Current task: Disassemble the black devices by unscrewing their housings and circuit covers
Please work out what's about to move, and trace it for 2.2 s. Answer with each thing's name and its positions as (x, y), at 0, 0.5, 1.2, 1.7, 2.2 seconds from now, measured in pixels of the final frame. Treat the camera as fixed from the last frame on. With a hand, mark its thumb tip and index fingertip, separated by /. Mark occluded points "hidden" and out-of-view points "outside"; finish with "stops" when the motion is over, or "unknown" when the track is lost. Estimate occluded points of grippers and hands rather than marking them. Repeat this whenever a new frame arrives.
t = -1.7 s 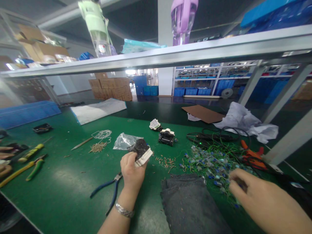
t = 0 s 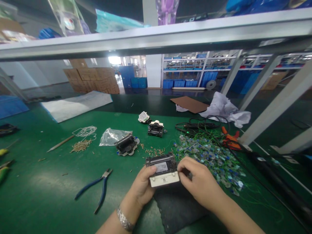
black device with white circuit cover: (163, 171) (146, 156) (173, 180) (172, 182) (171, 183)
black electric screwdriver: (273, 179) (273, 179) (274, 167) (274, 159) (198, 171)
left hand: (159, 167)/(163, 163) (138, 153)/(142, 149) (172, 194)/(171, 174) (170, 202)/(170, 177) (163, 204)/(168, 178)
right hand: (183, 172)/(180, 177) (194, 157)/(191, 149) unknown

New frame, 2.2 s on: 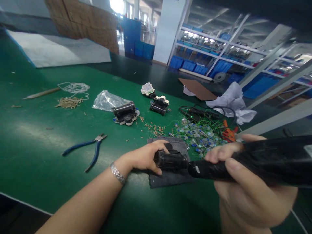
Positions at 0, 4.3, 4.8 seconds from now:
black electric screwdriver: (253, 162) hidden (251, 136)
left hand: (160, 177)/(169, 155) (160, 170)/(166, 158) (160, 166)/(168, 160)

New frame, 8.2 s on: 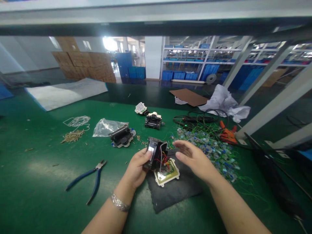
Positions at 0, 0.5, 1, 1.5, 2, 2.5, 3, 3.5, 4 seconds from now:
thin white gasket: (162, 153) (166, 157) (166, 159) (178, 188) (175, 187) (172, 186) (170, 178) stops
left hand: (153, 152)/(157, 150) (155, 157)/(160, 151) (153, 155)/(154, 147) (153, 157)/(150, 147) (176, 189)/(176, 182) (165, 190)/(165, 196) (161, 188)/(164, 184) (174, 179)/(178, 172) (161, 182)/(161, 186)
right hand: (175, 157)/(173, 145) (170, 157)/(165, 151) (172, 163)/(174, 164) (188, 179)/(182, 184) (185, 180)/(175, 165) (178, 181)/(166, 163) (172, 163)/(169, 159) (173, 160)/(171, 161) (174, 158)/(175, 157)

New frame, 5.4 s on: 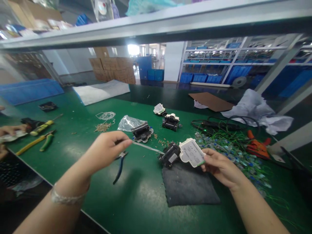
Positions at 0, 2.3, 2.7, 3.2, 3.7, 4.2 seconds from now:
black device with white circuit cover: (183, 154) (193, 166) (183, 176) (178, 181) (177, 180) (181, 170)
thin white gasket: (146, 147) (114, 134) stops
blue seal tag with green wire: hidden (220, 233) (220, 233) (228, 220) hidden hidden
left hand: (131, 141)/(127, 147) (190, 174)/(192, 161) (183, 201)/(191, 198) (170, 204)/(171, 187) (173, 216)/(177, 185) (188, 184)/(185, 175)

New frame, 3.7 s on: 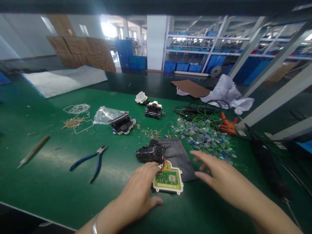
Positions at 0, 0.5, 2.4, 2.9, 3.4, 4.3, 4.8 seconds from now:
black device with white circuit cover: (160, 166) (163, 156) (165, 154) (165, 154) (161, 160) (158, 159) (156, 158)
black electric screwdriver: (268, 166) (268, 166) hidden hidden (229, 118) (193, 113) (186, 111)
left hand: (157, 199)/(160, 170) (169, 167)/(168, 160) (168, 164)/(161, 156) (166, 165)/(164, 160) (163, 185)/(167, 180) (165, 186)/(166, 183) (166, 189)/(167, 183)
right hand: (199, 172)/(191, 151) (177, 160)/(174, 156) unknown

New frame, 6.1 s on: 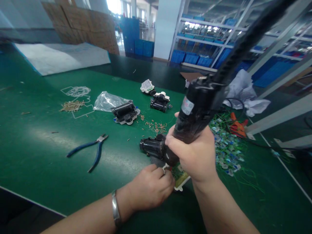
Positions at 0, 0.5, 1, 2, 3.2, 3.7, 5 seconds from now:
black device with white circuit cover: (157, 150) (168, 146) (162, 130) (103, 97) (36, 100) (33, 103) (33, 103)
black device with white cover and blue seal: (125, 113) (125, 113) (125, 113) (125, 113) (125, 113) (127, 111) (169, 153)
black electric screwdriver: (195, 114) hidden hidden (178, 128) (184, 141) (181, 133) (190, 146)
left hand: (171, 187)/(173, 181) (164, 159)/(165, 155) (156, 133)/(153, 129) (101, 94)/(95, 91) (32, 101)/(40, 96) (127, 109)/(124, 104) (167, 155)/(172, 142)

